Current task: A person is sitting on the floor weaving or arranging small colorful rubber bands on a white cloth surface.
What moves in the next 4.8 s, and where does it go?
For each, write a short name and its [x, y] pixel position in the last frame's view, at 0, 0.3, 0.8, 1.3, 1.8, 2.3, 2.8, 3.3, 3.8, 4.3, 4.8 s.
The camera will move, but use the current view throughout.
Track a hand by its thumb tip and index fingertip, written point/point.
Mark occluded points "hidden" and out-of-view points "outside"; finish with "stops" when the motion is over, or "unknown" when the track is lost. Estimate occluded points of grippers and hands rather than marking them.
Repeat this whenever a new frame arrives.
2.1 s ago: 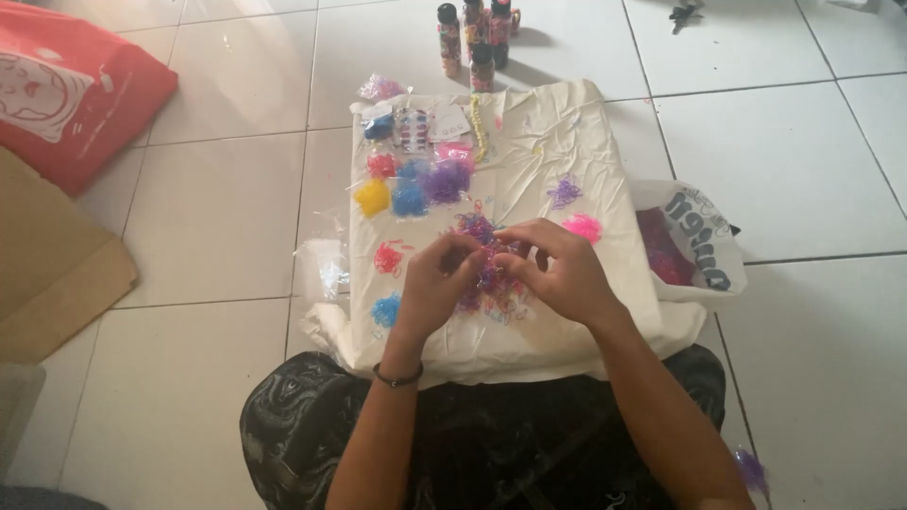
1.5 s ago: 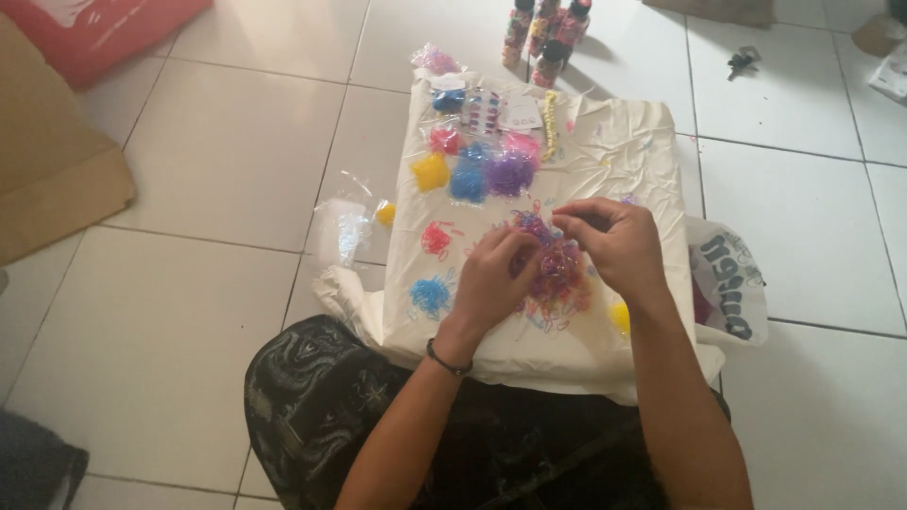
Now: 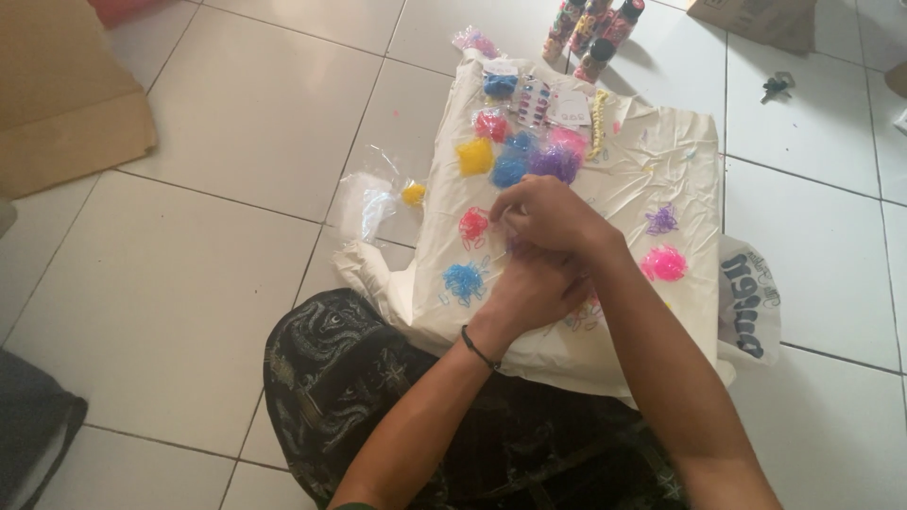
small red rubber band: [499, 221] [502, 224] [494, 223] [487, 226] [481, 228] [493, 224] [494, 230] [492, 226] [492, 226] hidden hidden
left hand: [589, 287]/[582, 266] [596, 280]/[591, 261] [590, 283]/[574, 270] [590, 278]/[580, 262] [585, 281]/[568, 284] [591, 278]/[582, 258] [595, 280]/[569, 284] [595, 281]/[586, 270] [588, 272]/[590, 262] [527, 232]/[548, 220] [524, 232]/[547, 222]
right hand: [512, 213]/[490, 222] [522, 220]/[514, 219] [507, 229]/[500, 211] [482, 219]/[470, 201] [489, 227]/[486, 222] [509, 224]/[506, 220] [508, 239]/[510, 230] [525, 235]/[530, 229] [587, 233]/[586, 231] [584, 208]/[581, 202] [575, 214]/[574, 209]

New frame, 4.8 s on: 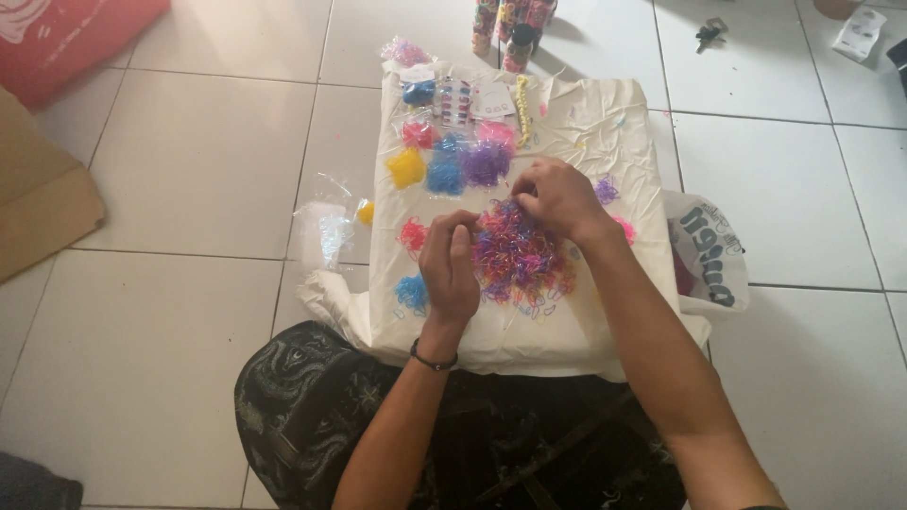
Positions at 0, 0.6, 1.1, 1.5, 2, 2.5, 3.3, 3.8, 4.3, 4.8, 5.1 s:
small pink rubber band: hidden hidden [507, 230] [506, 231] [511, 231] [509, 244] [531, 250] [530, 252] [574, 232] [629, 228] [642, 231]
left hand: [454, 232]/[477, 217] [503, 229]/[493, 213] [516, 240]/[505, 227] [498, 234]/[501, 227] [503, 237]/[499, 226] [513, 247]/[504, 232] [524, 250]/[522, 242] [527, 252]/[527, 251] [499, 233]/[509, 234] [493, 231]/[508, 235] [489, 231]/[506, 236]
right hand: [518, 201]/[517, 195] [521, 216]/[519, 215] [515, 230]/[510, 235] [515, 235]/[512, 239] [520, 233]/[515, 237] [517, 251]/[515, 246] [539, 250]/[531, 256] [542, 250]/[529, 261] [588, 229]/[578, 228] [641, 231]/[636, 227] [655, 233]/[657, 229]

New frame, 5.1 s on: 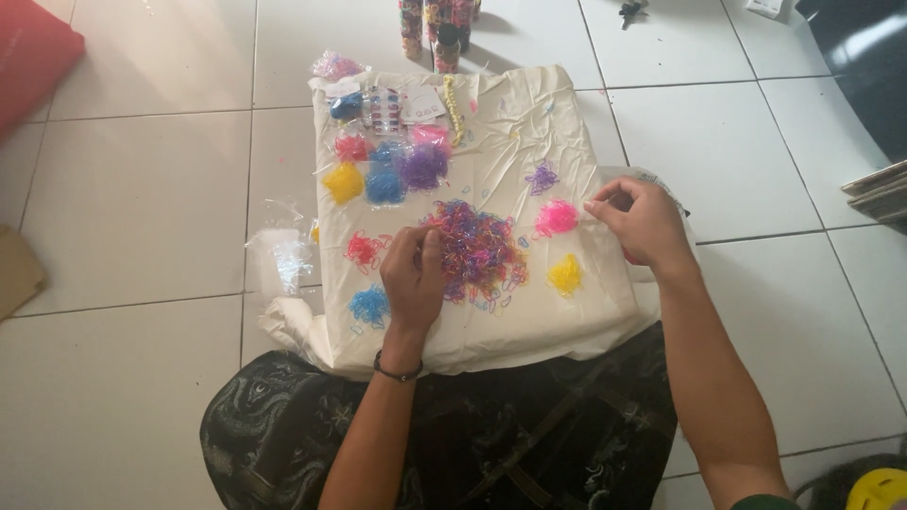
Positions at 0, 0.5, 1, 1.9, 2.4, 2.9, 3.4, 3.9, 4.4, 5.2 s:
pile of mixed-color rubber bands: [475, 251] [458, 250] [450, 246] [470, 240] [463, 245] [473, 243] [485, 254] [490, 247] [489, 285] [501, 313]
left hand: [425, 233]/[445, 235] [414, 233]/[434, 233] [413, 234]/[434, 233] [375, 248]/[404, 252] [417, 233]/[437, 237] [472, 244]/[473, 235] [476, 248]/[478, 246] [465, 241]/[470, 238] [474, 252]/[475, 247] [477, 252]/[473, 233]
right hand: [594, 209]/[597, 206] [457, 307]/[459, 223] [456, 254]/[446, 235] [426, 274]/[420, 256] [468, 239]/[471, 236] [474, 245]/[473, 236] [478, 256]/[477, 240] [487, 243]/[487, 236] [479, 252]/[478, 244] [486, 246]/[484, 241]

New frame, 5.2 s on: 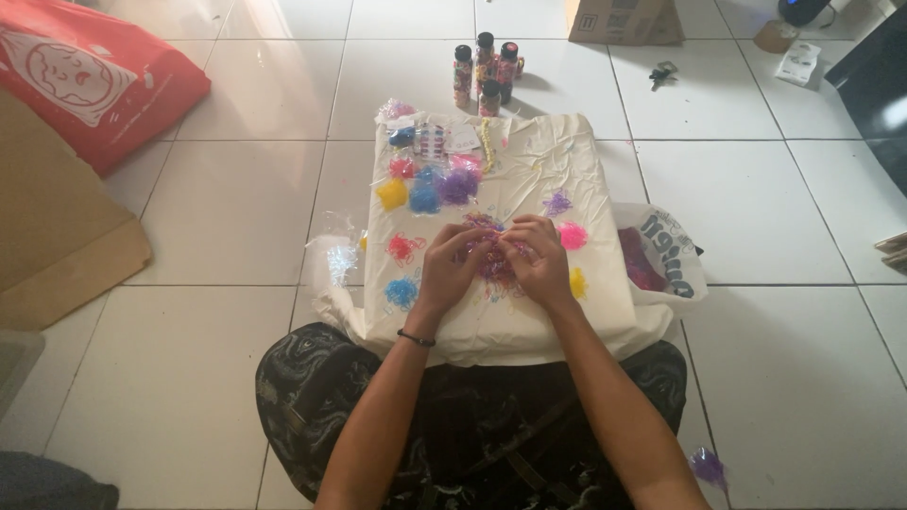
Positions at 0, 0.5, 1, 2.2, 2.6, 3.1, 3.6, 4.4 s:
left hand: [492, 245]/[490, 230] [483, 241]/[481, 234] [557, 215]/[557, 216] [450, 260]/[452, 252] [457, 254]/[454, 250] [460, 245]/[457, 243] [461, 242]/[458, 239] [460, 236]/[461, 233]
right hand: [501, 243]/[499, 239] [498, 246]/[499, 242] [498, 260]/[506, 261] [546, 230]/[532, 246] [542, 228]/[531, 244] [540, 227]/[529, 243] stops

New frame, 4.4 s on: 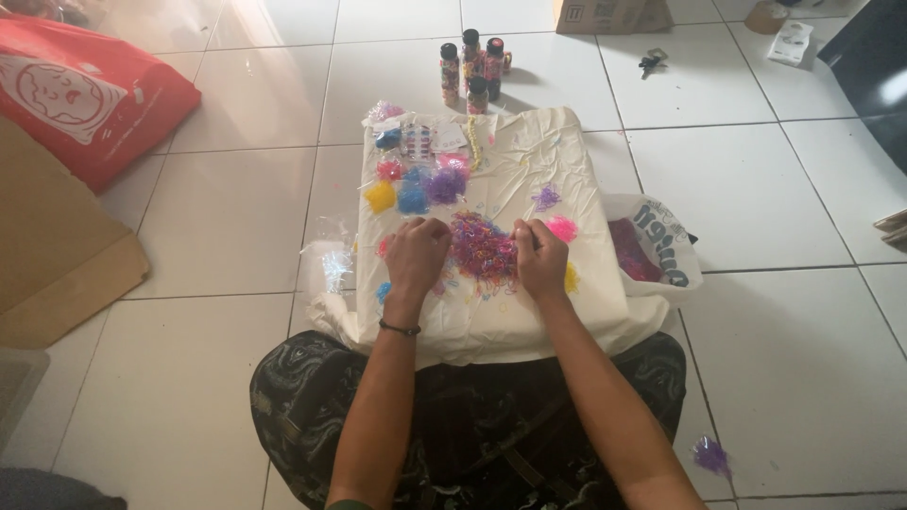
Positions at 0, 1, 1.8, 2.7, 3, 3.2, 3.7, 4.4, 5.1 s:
pile of mixed-color rubber bands: [483, 249] [476, 253] [478, 250] [478, 248] [484, 250] [490, 256] [499, 261] [489, 241] [489, 241]
left hand: [445, 236]/[446, 233] [479, 245]/[475, 241] [477, 245]/[474, 243] [487, 253]/[487, 249] [489, 251]/[480, 244] [499, 244]/[488, 236] [500, 240]/[497, 239] [509, 214]/[506, 212] [559, 207]/[555, 206]
right hand: [520, 227]/[514, 242] [492, 245]/[492, 238] [493, 241]/[494, 240] [491, 244]/[491, 243] [502, 238]/[499, 240] [499, 240]/[499, 242] [500, 241]/[499, 240] [476, 265]/[503, 278] [486, 265]/[505, 277]

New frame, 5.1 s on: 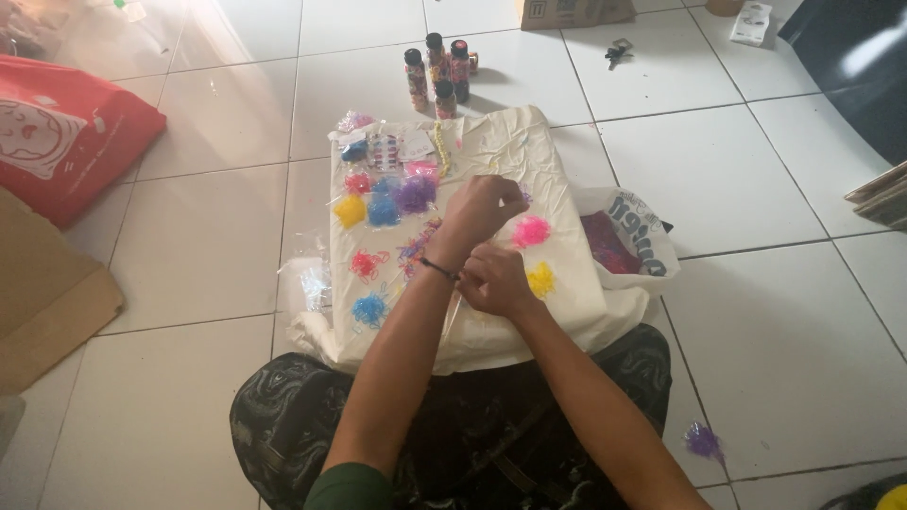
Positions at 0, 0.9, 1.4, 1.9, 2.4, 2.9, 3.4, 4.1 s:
left hand: [522, 207]/[519, 205] [463, 265]/[459, 251] [438, 258]/[432, 237] [439, 262]/[428, 233] [443, 264]/[427, 234] [446, 261]/[443, 250] [443, 261]/[440, 250] [444, 264]/[442, 258]
right hand: [453, 271]/[475, 281] [501, 233]/[497, 264] [466, 236]/[468, 237] [471, 251]/[469, 227] [463, 245]/[467, 228] [453, 266]/[450, 244] [455, 264]/[454, 226] [449, 267]/[457, 221]

